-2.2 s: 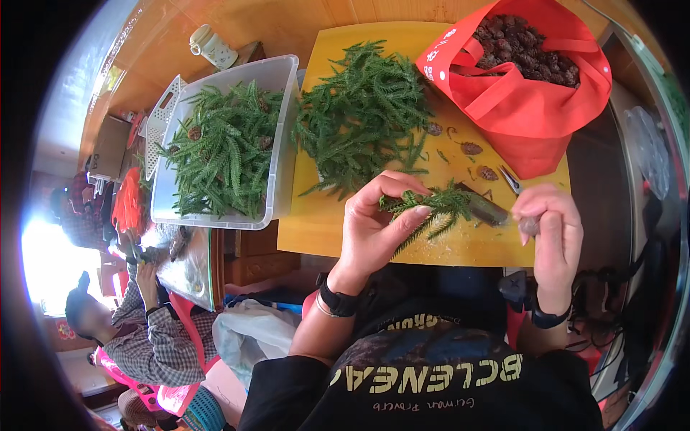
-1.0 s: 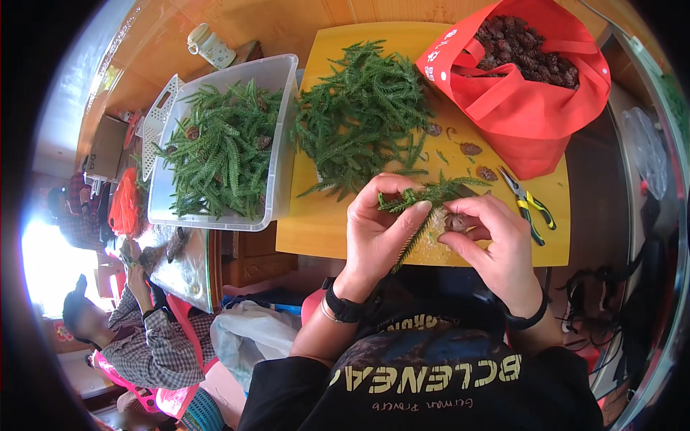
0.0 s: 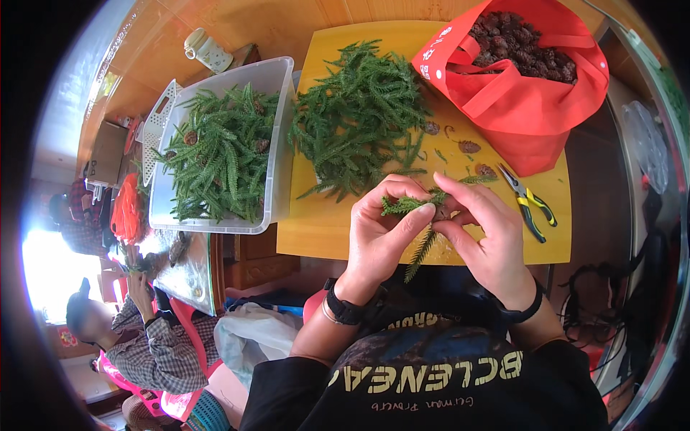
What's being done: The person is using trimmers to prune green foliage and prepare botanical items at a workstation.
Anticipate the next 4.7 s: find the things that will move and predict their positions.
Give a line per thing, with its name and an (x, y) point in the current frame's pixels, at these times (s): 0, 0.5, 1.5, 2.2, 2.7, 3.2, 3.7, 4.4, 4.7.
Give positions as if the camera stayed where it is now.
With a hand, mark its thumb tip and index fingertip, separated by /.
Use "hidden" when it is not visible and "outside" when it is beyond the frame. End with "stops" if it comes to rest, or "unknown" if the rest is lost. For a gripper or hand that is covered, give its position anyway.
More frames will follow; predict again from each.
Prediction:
green pine sprig bunch: (427, 206) (427, 222) (438, 240) (440, 252) (446, 256) (446, 244) (452, 208) (443, 246) (433, 262)
small brown pine cone: (441, 212) (444, 222) hidden hidden hidden hidden hidden hidden (417, 268)
yellow and black pliers: (524, 197) (524, 197) (524, 197) (524, 197) (524, 197) (524, 197) (524, 197) (528, 200) (552, 221)
left hand: (428, 213)/(423, 197) (438, 234)/(429, 207) (443, 251)/(440, 228) (447, 263)/(449, 243) unknown
right hand: (442, 225)/(440, 177) (444, 231)/(445, 190) (464, 261)/(450, 196) (464, 267)/(458, 228) (471, 266)/(483, 243) (469, 239)/(483, 227) (475, 214)/(484, 207) (534, 219)/(543, 211) (548, 250)/(549, 247)

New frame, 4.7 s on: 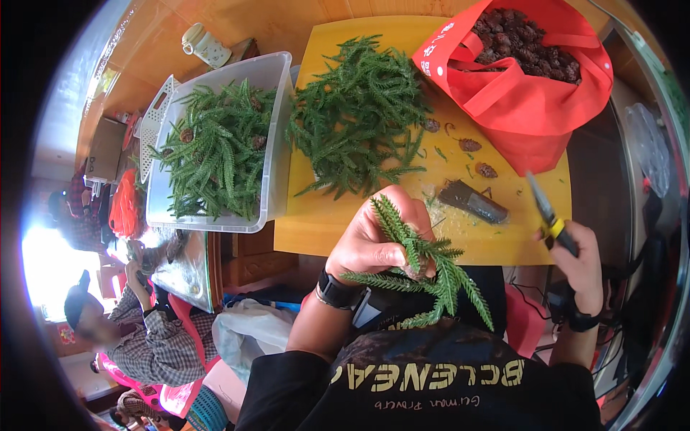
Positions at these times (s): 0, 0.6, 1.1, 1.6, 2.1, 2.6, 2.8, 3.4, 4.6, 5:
green pine sprig bunch: (431, 265) (428, 278) (428, 280) (433, 264) (430, 246) (427, 242) (421, 221) (408, 174) (424, 271) (429, 273)
small brown pine cone: (415, 270) (416, 284) (414, 287) (424, 270) (431, 260) (431, 256) hidden hidden (417, 281) (420, 284)
yellow and black pliers: (553, 224) (497, 250) (499, 249) (503, 246) (506, 243) (509, 235) (506, 234) (490, 238) stops
left hand: (403, 259)/(405, 224) (400, 268)/(411, 233) (402, 270)/(415, 235) (420, 264)/(416, 224) (431, 254)/(418, 220) (426, 248)/(417, 214) (436, 233)/(422, 202) (414, 212)/(434, 199) (394, 266)/(398, 225) (406, 268)/(407, 229)
right hand: (548, 253)/(549, 249) (503, 284)/(515, 258) (504, 280)/(519, 256) (503, 272)/(535, 257) (510, 265)/(537, 256) (513, 260)/(544, 252) (508, 265)/(536, 257) (497, 273)/(514, 269) (506, 281)/(512, 245) (502, 282)/(511, 244)

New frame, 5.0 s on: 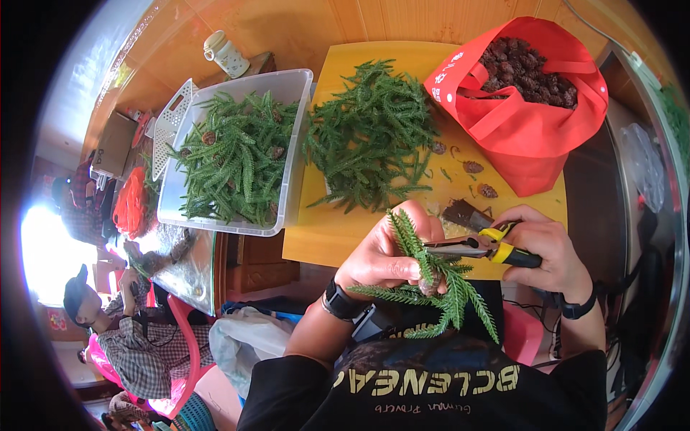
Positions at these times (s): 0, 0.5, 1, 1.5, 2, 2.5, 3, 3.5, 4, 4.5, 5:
green pine sprig bunch: (436, 275) (434, 274) (438, 277) (435, 278) (424, 241) (423, 201) (428, 252) (432, 268) (448, 279) (450, 268) (431, 269)
small brown pine cone: (428, 284) (426, 284) (430, 285) (427, 288) (425, 280) (424, 272) (422, 264) (425, 276) (441, 288) (446, 278) (422, 278)
yellow and black pliers: (494, 246) (496, 245) (513, 240) (500, 245) (509, 244) (513, 244) (516, 238) (512, 228) (479, 191) (464, 182) (501, 233)
left hand: (416, 269)/(417, 236) (410, 266)/(415, 234) (423, 269)/(423, 238) (413, 270)/(417, 235) (431, 251)/(421, 223) (423, 232)/(440, 220) (411, 255)/(399, 221) (411, 259)/(404, 227) (431, 277)/(435, 245) (442, 269)/(438, 239) (406, 259)/(408, 230)
right hand: (501, 288)/(509, 254) (501, 286)/(511, 252) (521, 281)/(549, 242) (506, 291)/(522, 251) (508, 283)/(541, 262) (516, 280)/(542, 268) (519, 287)/(527, 248) (509, 262)/(507, 250) (469, 253)/(477, 235) (478, 246)/(482, 225) (509, 272)/(503, 248)

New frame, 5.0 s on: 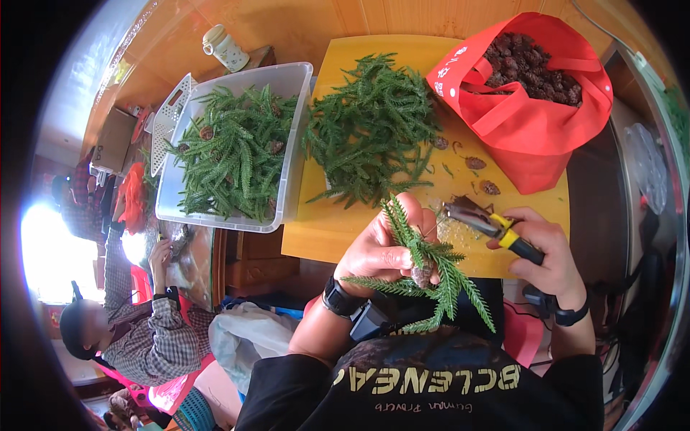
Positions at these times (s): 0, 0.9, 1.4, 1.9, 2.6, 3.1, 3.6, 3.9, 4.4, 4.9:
green pine sprig bunch: (431, 267) (429, 280) (426, 201) (429, 268) (424, 238) (428, 247) (427, 279) (423, 244) (419, 243) (428, 255)
small brown pine cone: (422, 276) (419, 286) (420, 282) (422, 278) (428, 268) (432, 261) (418, 286) (419, 281) (420, 271) (421, 262)
yellow and black pliers: (502, 231) (497, 246) (499, 239) (501, 245) (498, 236) (500, 237) (495, 243) (501, 237) stops
left hand: (406, 257)/(408, 226) (411, 269)/(418, 232) (420, 227)/(433, 220) (411, 266)/(407, 231) (426, 245)/(420, 222) (424, 255)/(414, 221) (407, 269)/(414, 231) (424, 252)/(418, 224) (427, 252)/(423, 225) (422, 246)/(427, 231)
right hand: (510, 270)/(504, 246) (498, 288)/(510, 256) (500, 274)/(517, 263) (506, 292)/(507, 257) (499, 278)/(514, 259) (504, 286)/(506, 251) (497, 291)/(507, 257) (496, 279)/(514, 258) (496, 282)/(503, 247) (507, 289)/(503, 246)

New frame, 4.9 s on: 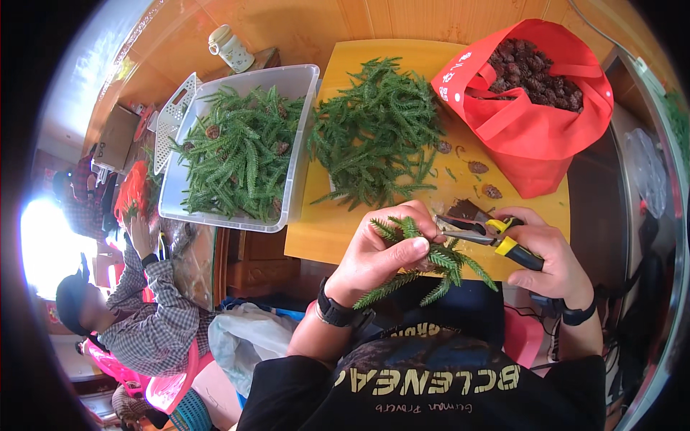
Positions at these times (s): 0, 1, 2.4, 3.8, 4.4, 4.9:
green pine sprig bunch: (431, 255) (425, 271) (422, 266) (423, 269) (413, 217) (419, 259)
small brown pine cone: (425, 263) (414, 275) (413, 270) (410, 275) (409, 270) (409, 266)
yellow and black pliers: (499, 237) (490, 243) (495, 246) (491, 254) stops
left hand: (426, 247)/(430, 232) (416, 246)/(423, 241) (425, 243)/(426, 246) (423, 246)/(426, 248) (419, 230)/(430, 218) (421, 239)/(428, 235)
right hand: (508, 290)/(504, 249) (491, 291)/(504, 256) (493, 292)/(514, 264) (491, 305)/(502, 266) (495, 286)/(504, 280) (491, 297)/(501, 262)

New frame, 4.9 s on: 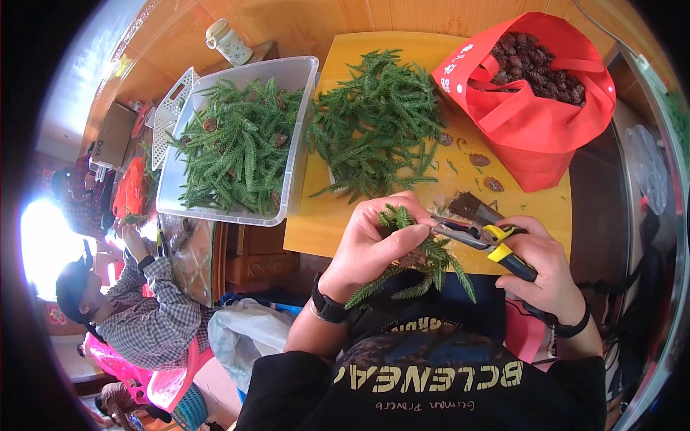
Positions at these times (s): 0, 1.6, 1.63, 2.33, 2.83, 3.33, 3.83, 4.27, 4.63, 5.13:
left hand: (423, 231)/(431, 227) (425, 230)/(430, 232) (426, 230)/(430, 232) (424, 227)/(433, 220) (427, 238)/(436, 240) (426, 258)/(427, 237) (437, 262)/(426, 242) (427, 250)/(424, 235) (429, 247)/(424, 235) (431, 253)/(423, 236)
right hand: (494, 291)/(503, 255) (494, 287)/(506, 257) (494, 287)/(506, 257) (497, 288)/(505, 254) (498, 292)/(505, 263) (499, 288)/(525, 264) (500, 289)/(535, 265) (505, 294)/(514, 257) (501, 295)/(516, 258) (500, 292)/(520, 261)

